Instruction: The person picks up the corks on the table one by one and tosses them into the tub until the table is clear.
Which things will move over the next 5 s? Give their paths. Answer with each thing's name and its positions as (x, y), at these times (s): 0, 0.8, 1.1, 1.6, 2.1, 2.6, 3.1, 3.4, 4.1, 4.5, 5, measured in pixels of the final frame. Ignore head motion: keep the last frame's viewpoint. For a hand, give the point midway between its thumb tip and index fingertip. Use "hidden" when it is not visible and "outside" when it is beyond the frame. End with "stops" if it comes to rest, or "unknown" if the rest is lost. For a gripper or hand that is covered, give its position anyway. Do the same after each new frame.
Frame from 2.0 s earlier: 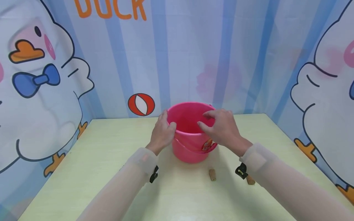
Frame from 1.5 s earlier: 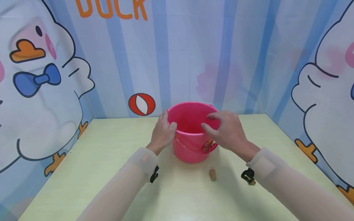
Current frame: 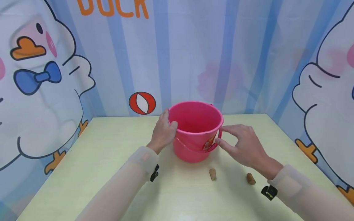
light tan cork: (213, 174) (213, 174) (213, 174) (213, 174) (213, 174) (213, 174) (213, 174) (212, 173) (213, 169) (213, 165) (213, 156)
right hand: (213, 133) (212, 148) (210, 152) (208, 159) (208, 165) (208, 168) (207, 168) (207, 170) (208, 165) (209, 164) (207, 154)

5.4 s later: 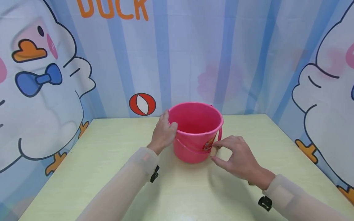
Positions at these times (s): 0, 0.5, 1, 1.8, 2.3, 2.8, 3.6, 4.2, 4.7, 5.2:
light tan cork: (213, 152) (215, 142) (215, 133) (211, 123) (206, 121) (204, 121) hidden hidden hidden hidden
right hand: (209, 149) (210, 141) (211, 133) (207, 124) (202, 123) (200, 124) (202, 120) (206, 121) (210, 123) (214, 127)

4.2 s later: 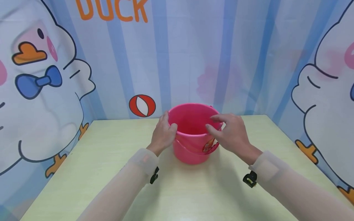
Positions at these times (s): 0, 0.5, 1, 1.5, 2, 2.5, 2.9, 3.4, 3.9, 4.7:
right hand: (206, 122) (210, 124) (214, 128) (218, 136) (222, 142) (222, 151) (225, 158) (231, 165) (237, 170) (244, 175)

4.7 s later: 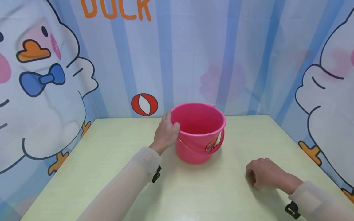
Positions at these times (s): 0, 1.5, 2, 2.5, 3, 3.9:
brown cork: (253, 180) (239, 156) (235, 144) (230, 135) (224, 127) (213, 119)
right hand: (246, 176) (231, 155) (228, 142) (224, 133) (218, 125) (209, 120)

